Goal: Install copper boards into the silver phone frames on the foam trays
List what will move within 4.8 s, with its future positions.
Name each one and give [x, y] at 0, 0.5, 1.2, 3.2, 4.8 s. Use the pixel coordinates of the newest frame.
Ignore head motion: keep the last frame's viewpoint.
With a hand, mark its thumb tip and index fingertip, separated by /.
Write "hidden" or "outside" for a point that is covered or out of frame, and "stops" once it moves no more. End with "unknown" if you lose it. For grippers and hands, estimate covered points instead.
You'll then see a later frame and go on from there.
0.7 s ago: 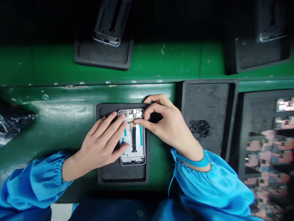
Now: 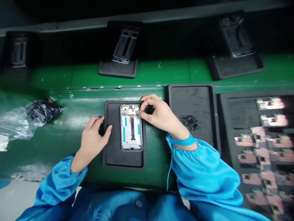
black foam tray: [124, 134] [110, 129] [76, 74] [118, 69] [118, 69]
silver phone frame: [131, 128] [121, 122] [83, 62] [125, 54] [125, 54]
left hand: [108, 124]/[105, 117] [96, 115]/[93, 103] [60, 53]/[59, 53] outside/[283, 124] outside
right hand: [138, 112]/[142, 112] [146, 119]/[148, 112] [150, 126]/[150, 123] unknown

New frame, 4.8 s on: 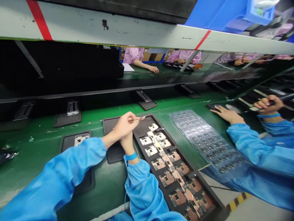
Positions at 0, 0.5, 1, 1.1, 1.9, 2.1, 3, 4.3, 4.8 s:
copper circuit board: [139, 119] [75, 153] [70, 151] [69, 152] [71, 154] stops
left hand: [136, 121]/[136, 121] [73, 150]/[75, 149] [69, 152]/[69, 150] [69, 153]/[69, 151] [72, 159]/[72, 155] [73, 161]/[72, 155] [73, 163]/[70, 157] stops

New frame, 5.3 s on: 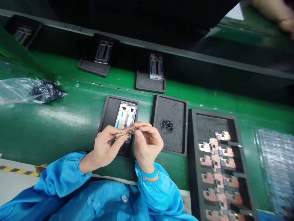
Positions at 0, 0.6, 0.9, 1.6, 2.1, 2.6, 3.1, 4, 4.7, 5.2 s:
copper circuit board: [127, 133] [122, 128] [127, 129] [136, 96] [130, 102] stops
left hand: [125, 137]/[125, 133] [124, 126]/[120, 122] [125, 128]/[125, 121] [130, 123]/[134, 123] [127, 132]/[130, 134] [128, 131]/[130, 133] [129, 131]/[131, 132] [127, 131]/[130, 133] stops
right hand: [136, 130]/[139, 129] [118, 137]/[122, 121] [120, 135]/[123, 126] [137, 106]/[138, 100] [131, 110]/[130, 106] [132, 110]/[131, 106] [133, 109]/[132, 106] [131, 110]/[134, 110] [131, 109]/[129, 106] [130, 109]/[129, 108]

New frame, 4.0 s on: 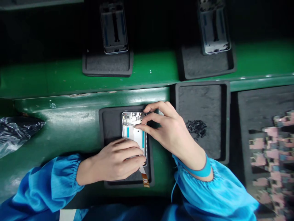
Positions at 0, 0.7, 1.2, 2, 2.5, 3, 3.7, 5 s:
black foam tray: [126, 147] [126, 147] [126, 147] [125, 141] [81, 95] [69, 44] [87, 44] [87, 44]
silver phone frame: [134, 139] [134, 139] [134, 139] [131, 133] [90, 85] [76, 34] [91, 31] [91, 31]
black foam tray: [108, 37] [108, 37] [108, 37] [108, 37] [108, 37] [108, 37] [151, 41] [123, 161]
silver phone frame: [114, 27] [114, 27] [114, 27] [114, 27] [114, 27] [114, 27] [169, 18] [128, 151]
copper circuit board: [134, 118] [133, 119] [132, 119] [134, 123] [88, 71] [75, 8] hidden [138, 3]
left hand: [140, 162]/[144, 162] [140, 161]/[143, 161] [139, 161]/[142, 161] [103, 153]/[99, 148] [52, 102]/[45, 102] [54, 30]/[41, 21] [121, 46]/[110, 42] outside
right hand: [138, 124]/[142, 123] [137, 123]/[134, 119] [136, 124]/[133, 121] [146, 117]/[141, 116] [207, 112]/[195, 104] [189, 119]/[189, 116] [227, 115]/[226, 114] unknown

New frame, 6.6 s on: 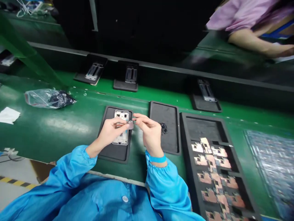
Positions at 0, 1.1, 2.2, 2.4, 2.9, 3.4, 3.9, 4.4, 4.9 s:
copper circuit board: [127, 125] [125, 127] [129, 126] [125, 125] [127, 127] [139, 114] [129, 105] [122, 112] [122, 111]
left hand: [131, 126]/[129, 125] [129, 128]/[132, 126] [130, 128]/[131, 123] [128, 126]/[122, 111] [128, 125]/[127, 117] [120, 123]/[122, 117] [122, 120]/[124, 122] [127, 141]/[127, 142] [127, 143]/[126, 143]
right hand: [135, 120]/[135, 122] [132, 126]/[133, 125] [136, 127]/[139, 120] [129, 133]/[131, 117] [121, 133]/[122, 125] [136, 120]/[137, 114] [130, 111]/[130, 106] [126, 116]/[124, 113] [125, 116]/[124, 113]

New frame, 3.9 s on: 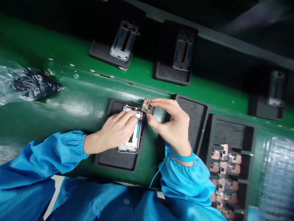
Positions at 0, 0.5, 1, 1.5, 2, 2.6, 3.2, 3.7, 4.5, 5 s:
black foam tray: [120, 135] [120, 135] [120, 135] [120, 135] [120, 135] [120, 136] [90, 94] [88, 37] [98, 39] [98, 39]
silver phone frame: [130, 129] [130, 129] [130, 129] [130, 129] [130, 129] [127, 128] [102, 87] [98, 28] [109, 28] [109, 28]
black foam tray: [118, 36] [118, 36] [118, 36] [118, 36] [118, 36] [118, 36] [118, 36] [118, 36] [167, 48] [146, 93]
silver phone frame: [124, 41] [124, 41] [124, 41] [124, 41] [124, 41] [124, 41] [124, 41] [124, 41] [173, 49] [155, 94]
copper circuit board: [147, 106] [134, 113] [133, 113] [134, 113] [133, 113] [130, 111] [108, 69] [101, 12] [113, 13] [113, 13]
left hand: [133, 124]/[134, 125] [140, 158]/[139, 157] [140, 159]/[137, 157] [139, 160]/[137, 157] [141, 156]/[139, 155] [106, 128]/[102, 120] [76, 83]/[69, 71] [83, 16]/[76, 12] [141, 51]/[136, 43] [122, 95]/[115, 75]
right hand: [147, 114]/[149, 106] [137, 116]/[135, 111] [136, 116]/[135, 111] [137, 116]/[140, 115] [139, 114]/[139, 115] [185, 119]/[182, 117] [186, 125]/[182, 121] [191, 125]/[186, 127] [266, 150]/[239, 138] [263, 155]/[248, 137]

